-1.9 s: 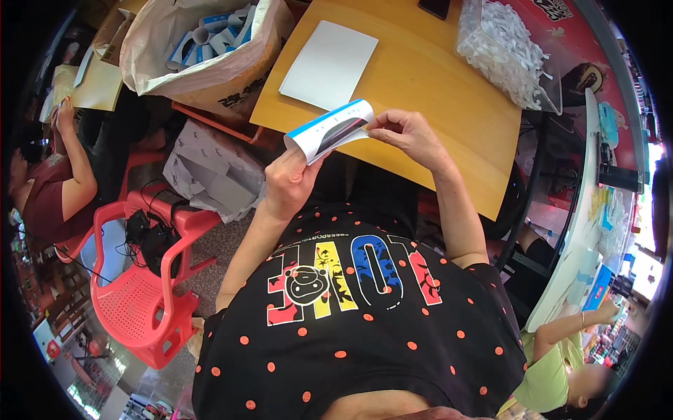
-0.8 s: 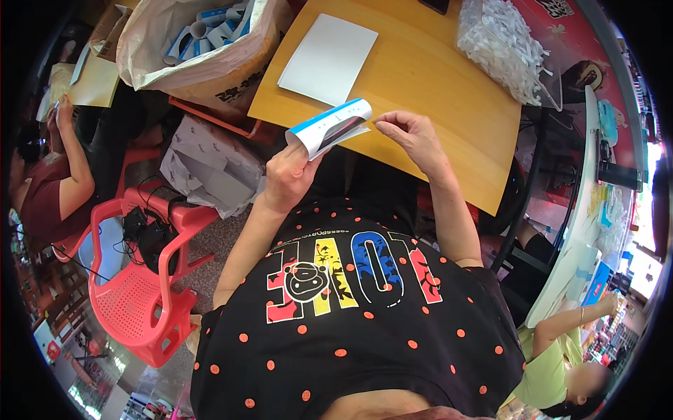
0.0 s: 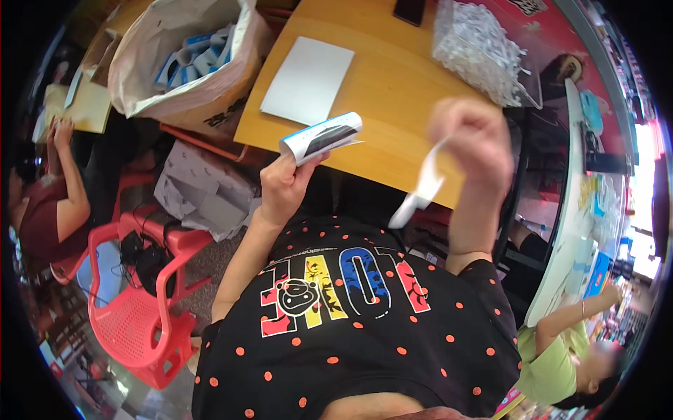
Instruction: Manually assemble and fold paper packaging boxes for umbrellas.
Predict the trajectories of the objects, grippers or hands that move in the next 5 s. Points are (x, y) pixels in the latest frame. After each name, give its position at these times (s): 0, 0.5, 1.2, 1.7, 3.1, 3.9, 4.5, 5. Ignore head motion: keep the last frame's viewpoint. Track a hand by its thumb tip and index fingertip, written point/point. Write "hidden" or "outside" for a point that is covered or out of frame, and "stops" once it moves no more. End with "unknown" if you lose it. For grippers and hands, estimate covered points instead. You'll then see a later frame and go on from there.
left hand: (319, 158)/(319, 145) (289, 141)/(299, 137) (302, 144)/(313, 139) (314, 152)/(316, 146) (412, 193)/(410, 192) (403, 225)/(398, 221) (404, 228)/(401, 223) (391, 221)/(391, 225)
right hand: (448, 139)/(445, 133) (507, 60)/(509, 58) (364, 134)/(366, 136) (336, 146)/(335, 138) (255, 245)/(247, 237) unknown

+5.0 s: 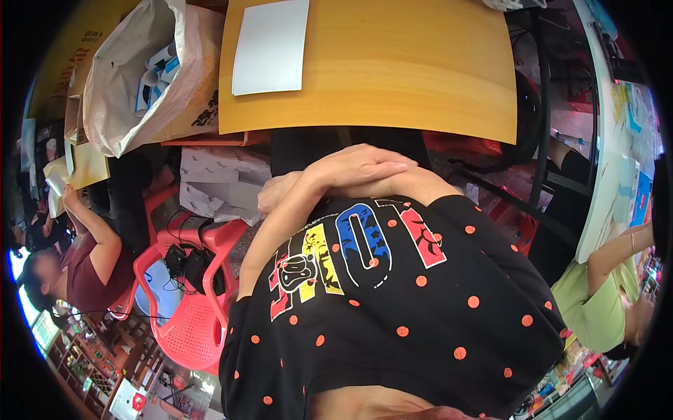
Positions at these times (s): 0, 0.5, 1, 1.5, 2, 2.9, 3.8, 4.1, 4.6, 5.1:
printed umbrella paper sleeve: (269, 46) (269, 46) (269, 47) (268, 110) (298, 126) (344, 115) (324, 112) stops
left hand: (404, 167)/(409, 169) (246, 191)/(245, 184) (292, 189)/(289, 176) (222, 96)/(252, 77) (276, 140)/(280, 116) (315, 148)/(332, 136) (304, 131)/(314, 119) (300, 129)/(312, 120) stops

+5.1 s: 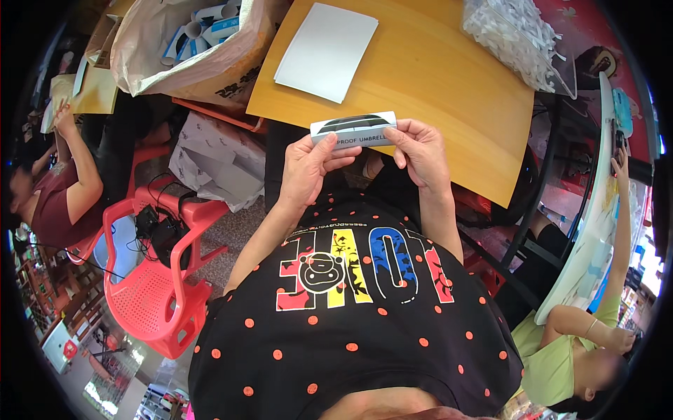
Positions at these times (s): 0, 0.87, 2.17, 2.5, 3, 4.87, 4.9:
printed umbrella paper sleeve: (353, 131) (359, 134) (344, 113) (344, 111) (340, 110) (350, 120) (350, 121)
left hand: (329, 135)/(344, 130) (339, 138)/(352, 135) (340, 131)/(343, 121) (342, 128)/(345, 117) (339, 129)/(341, 116) (341, 143)/(341, 128) (340, 144)/(341, 129)

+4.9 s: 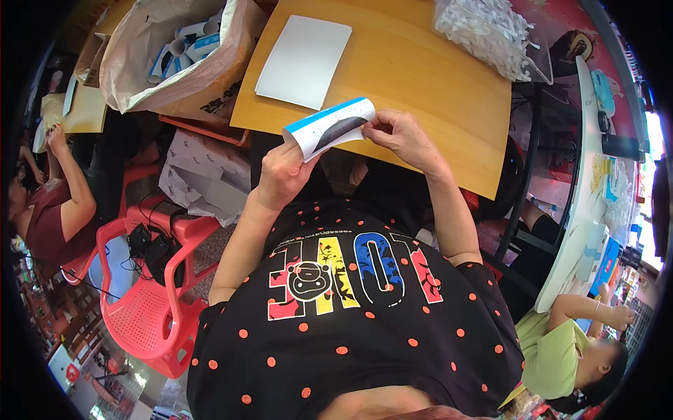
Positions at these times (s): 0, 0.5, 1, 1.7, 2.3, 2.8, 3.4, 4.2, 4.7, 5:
printed umbrella paper sleeve: (329, 126) (325, 125) (332, 129) (342, 120) (325, 114) (333, 111) (334, 116) (347, 122) (326, 135) (152, 37)
left hand: (321, 149)/(321, 134) (317, 147)/(317, 133) (321, 153)/(322, 140) (328, 145)/(330, 131) (301, 126)/(313, 119) (311, 118)/(324, 114) (314, 125)/(324, 120) (308, 124)/(324, 126) (283, 139)/(281, 150) (151, 83)/(147, 75)
right hand: (366, 129)/(368, 131) (376, 133)/(374, 136) (363, 132)/(367, 136) (368, 236)/(376, 234) (535, 33)/(534, 25) (379, 111)/(383, 107) (367, 117)/(367, 108) (377, 115)/(366, 119) (370, 128)/(363, 143) (375, 122)/(362, 125)

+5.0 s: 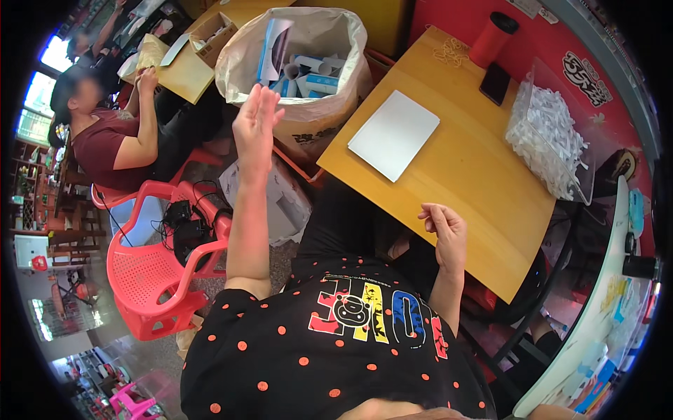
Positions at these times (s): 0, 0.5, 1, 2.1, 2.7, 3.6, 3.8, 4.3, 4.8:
printed umbrella paper sleeve: (274, 50) (276, 69) stops
printed umbrella paper sleeve: (393, 134) (393, 134) (393, 134) (395, 133) (395, 135) (397, 215) (403, 196) (407, 200) (401, 198)
left hand: (275, 96)/(269, 86) (300, 222)/(311, 197) (215, 337)/(201, 301) unknown
right hand: (434, 207)/(423, 206) (396, 185)/(406, 161) (393, 186)/(403, 169) (397, 181)/(398, 175) (420, 187)/(417, 175) (429, 205)/(424, 204) (435, 203)/(432, 199) (440, 206)/(442, 204) (434, 207)/(437, 204)

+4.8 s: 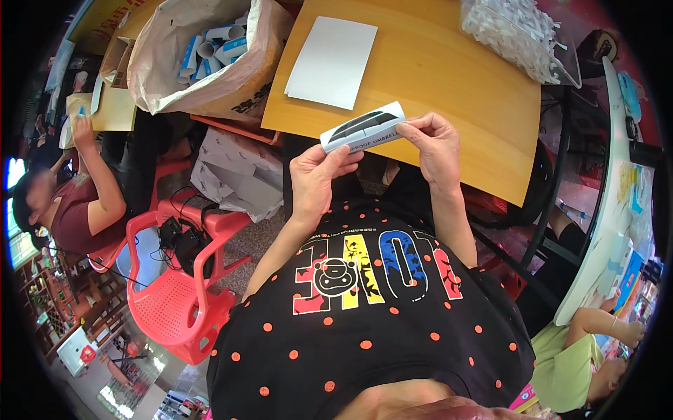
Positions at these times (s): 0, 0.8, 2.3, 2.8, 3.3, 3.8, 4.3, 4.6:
printed umbrella paper sleeve: (363, 129) (355, 131) (360, 138) (361, 138) (349, 134) (348, 125) stops
left hand: (344, 148)/(350, 138) (331, 138)/(344, 132) (333, 141)/(351, 138) (356, 151)/(359, 141) (345, 147)/(348, 136) (347, 142)/(349, 133) stops
right hand: (403, 127)/(406, 122) (394, 128)/(393, 122) (387, 135)/(385, 133) (388, 135)/(385, 133) (395, 140)/(398, 127) (389, 140)/(391, 135) (388, 136)/(386, 128) (388, 134)/(386, 125)

